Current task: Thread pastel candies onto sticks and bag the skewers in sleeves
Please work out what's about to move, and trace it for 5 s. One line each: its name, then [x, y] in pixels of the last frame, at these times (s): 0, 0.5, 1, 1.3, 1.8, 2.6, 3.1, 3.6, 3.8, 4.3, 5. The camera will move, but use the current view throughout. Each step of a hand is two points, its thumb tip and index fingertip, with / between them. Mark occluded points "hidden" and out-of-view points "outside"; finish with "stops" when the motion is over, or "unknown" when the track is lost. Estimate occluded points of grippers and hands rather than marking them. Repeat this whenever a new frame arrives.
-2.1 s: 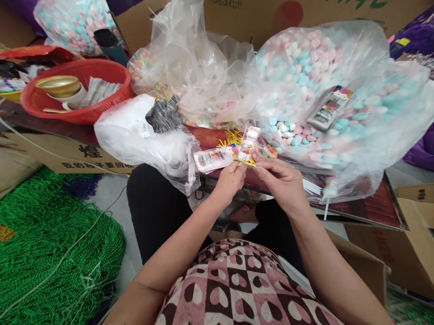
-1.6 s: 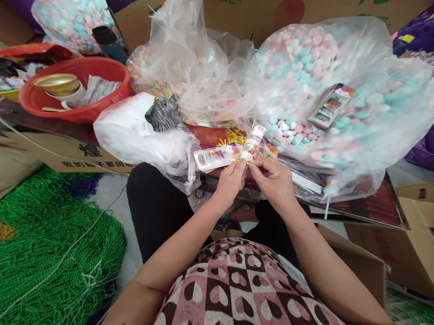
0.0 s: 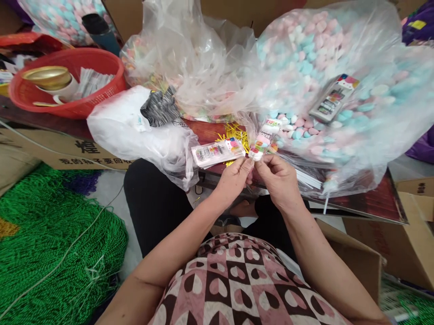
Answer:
candy skewer in printed sleeve: [263, 142] [271, 153] [257, 159] [266, 188] [330, 253] hidden hidden hidden hidden hidden hidden
blue and orange candy skewer: [331, 181] [331, 181] [331, 181] [331, 181] [331, 181] [332, 181] [337, 180] [336, 181] [350, 184] [361, 158] [257, 127]
clear printed candy sleeve: hidden hidden hidden hidden hidden [226, 148] [226, 148] [226, 148] [227, 145] [252, 155] [254, 173]
left hand: [254, 158]/[254, 170] [260, 159]/[276, 180] [251, 153]/[256, 177] [261, 184]/[270, 179] [279, 200]/[293, 201] [225, 153]/[221, 143] [222, 147]/[217, 139] [220, 143]/[220, 143] [221, 141]/[220, 140] [251, 155]/[251, 157] [263, 167]/[254, 172]
right hand: [256, 160]/[256, 166] [280, 149]/[276, 153] [268, 161]/[263, 167] [265, 173]/[264, 176] [334, 231]/[329, 234] [327, 202]/[319, 207] [326, 209]/[324, 216] [329, 217]/[324, 218] [342, 219]/[334, 216] [329, 191]/[323, 188] [272, 157]/[266, 153]

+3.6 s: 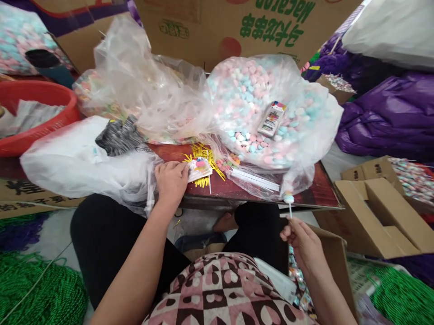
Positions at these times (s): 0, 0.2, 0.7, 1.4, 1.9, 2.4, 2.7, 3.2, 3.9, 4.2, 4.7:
blue and orange candy skewer: [288, 186] [298, 187] [292, 167] [215, 150] [225, 145] [227, 146] [223, 146] [216, 151] [215, 151] [217, 153] [221, 151]
clear printed candy sleeve: [195, 169] [195, 167] [215, 174] [219, 191] [224, 198] [223, 191] [222, 192] [221, 183] [223, 185] [222, 188] [224, 189]
left hand: [187, 166]/[189, 166] [188, 164]/[188, 162] [213, 175]/[215, 176] [223, 185]/[219, 190] [226, 187]/[222, 196] [220, 182]/[220, 188] [228, 186]/[224, 187] [216, 178]/[214, 190] [225, 185]/[220, 193] [220, 183]/[217, 191] [220, 184]/[214, 195]
right hand: [289, 219]/[287, 220] [299, 219]/[294, 217] [277, 198]/[275, 196] [230, 175]/[227, 171] [233, 175]/[229, 173] [233, 175]/[229, 172] [232, 176]/[228, 172] [231, 177]/[228, 175] [231, 175]/[228, 173] [233, 176]/[230, 173] [235, 177]/[232, 173]

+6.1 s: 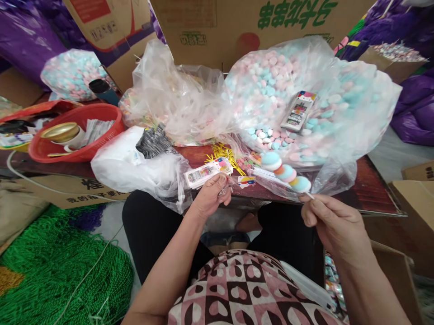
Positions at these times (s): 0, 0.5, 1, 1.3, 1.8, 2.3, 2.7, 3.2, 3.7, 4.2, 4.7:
blue and orange candy skewer: [285, 173] [256, 140] [229, 176] [289, 136] [268, 192] [267, 187] [267, 189] [268, 190] [272, 184] [255, 158] [273, 157]
clear printed candy sleeve: [235, 181] [241, 183] [234, 191] [234, 182] [229, 182] [229, 179] [230, 180] [236, 181] [234, 179] [242, 185] [246, 186]
left hand: [227, 176]/[227, 184] [231, 178]/[232, 185] [233, 178]/[231, 187] [228, 176]/[227, 184] [226, 176]/[225, 186] [226, 176]/[226, 184] [226, 175]/[227, 181] [231, 177]/[230, 184] [228, 178]/[229, 182] [237, 183]/[238, 187] [239, 186]/[243, 186]
right hand: [309, 200]/[302, 197] [275, 177]/[268, 174] [254, 187]/[247, 188] [286, 178]/[280, 182] [297, 214]/[288, 212] [294, 212]/[286, 211] [295, 212]/[285, 215] [281, 209]/[275, 212] [292, 199]/[287, 199] [269, 178]/[263, 179] [268, 181]/[266, 182]

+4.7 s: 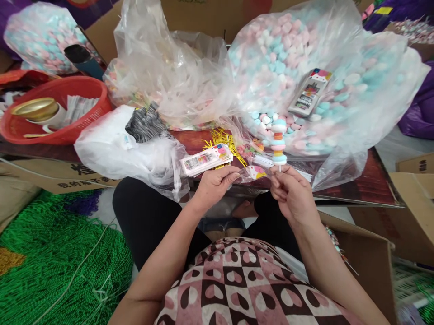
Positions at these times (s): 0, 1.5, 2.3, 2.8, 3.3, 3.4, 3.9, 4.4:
blue and orange candy skewer: [279, 144] [274, 149] [278, 146] [263, 155] [256, 158] [259, 157] [257, 154] [283, 151]
clear printed candy sleeve: [247, 174] [245, 177] [250, 176] [252, 184] [253, 188] [252, 186] [252, 185] [230, 164]
left hand: [239, 175]/[243, 175] [239, 176]/[243, 171] [239, 175]/[243, 173] [243, 180]/[246, 178] [245, 180]/[247, 180] [244, 180]/[247, 181] [243, 175]/[244, 179] [221, 159]/[220, 167]
right hand: [271, 170]/[268, 171] [260, 176]/[263, 177] [266, 175]/[263, 170] [261, 182]/[257, 181] [257, 186]/[256, 183] [256, 186]/[254, 181] [251, 182]/[253, 184] [280, 178]/[270, 180]

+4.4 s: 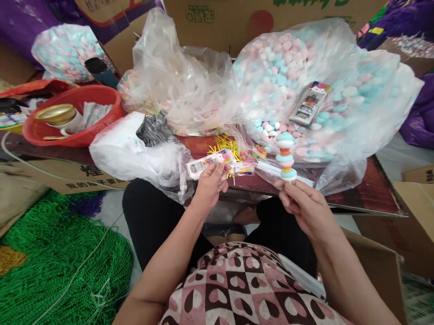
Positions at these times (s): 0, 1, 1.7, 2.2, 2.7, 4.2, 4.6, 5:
blue and orange candy skewer: [285, 157] [271, 189] [256, 194] [253, 178] [250, 182] [244, 175] [239, 177] [243, 179]
clear printed candy sleeve: [234, 168] [241, 181] [239, 187] [234, 171] [234, 166] [221, 153] [221, 148] [224, 150]
left hand: [226, 163]/[224, 171] [234, 171]/[231, 179] [240, 175]/[239, 183] [200, 152]/[239, 148] [242, 160]/[242, 158] [226, 146]/[232, 149] [232, 153]/[233, 149] [240, 162]/[240, 155]
right hand: [282, 183]/[273, 185] [290, 206]/[292, 219] [273, 205]/[273, 212] [261, 195]/[256, 198] [261, 198]/[256, 201] [261, 194]/[255, 199] [254, 198]/[248, 198] [253, 197]/[250, 198]

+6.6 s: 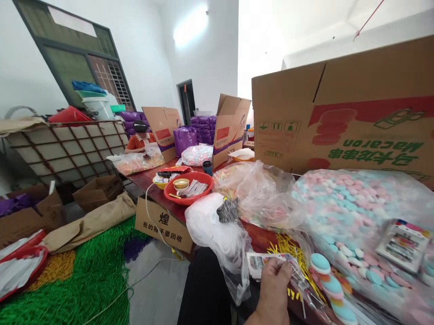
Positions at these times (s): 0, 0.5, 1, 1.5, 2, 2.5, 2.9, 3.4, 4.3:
blue and orange candy skewer: hidden hidden hidden [397, 319] outside outside outside [345, 315] [320, 291]
clear printed candy sleeve: [299, 277] [314, 279] [310, 294] [307, 274] [316, 274] [320, 283] [325, 286] [318, 280] [310, 270]
left hand: [291, 260]/[289, 269] [302, 272]/[302, 275] [299, 270]/[295, 271] [286, 248]/[286, 253] [294, 246]/[293, 250] [302, 251]/[292, 257] [309, 255]/[299, 261] [327, 270]/[332, 279] [320, 262]/[320, 263]

